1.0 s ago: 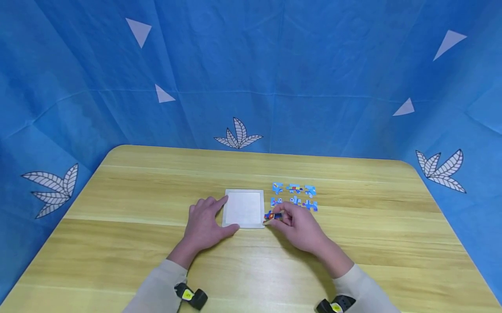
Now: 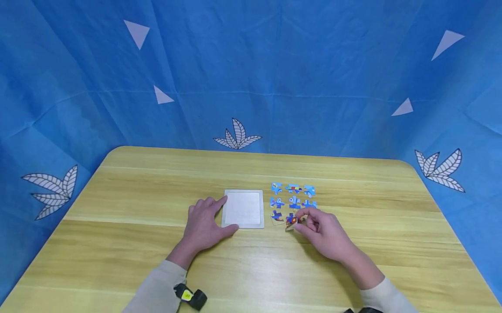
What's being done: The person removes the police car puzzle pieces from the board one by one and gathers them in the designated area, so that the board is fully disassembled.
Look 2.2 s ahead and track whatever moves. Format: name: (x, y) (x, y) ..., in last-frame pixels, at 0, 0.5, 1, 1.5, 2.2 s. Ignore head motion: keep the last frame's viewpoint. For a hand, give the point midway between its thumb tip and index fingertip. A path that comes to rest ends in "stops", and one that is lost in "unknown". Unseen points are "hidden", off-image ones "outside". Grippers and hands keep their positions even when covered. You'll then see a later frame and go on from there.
blue, red and yellow jigsaw piece: (293, 223) (301, 218) (309, 218) stops
right hand: (295, 222) (305, 217) (313, 216) (317, 218) (317, 220)

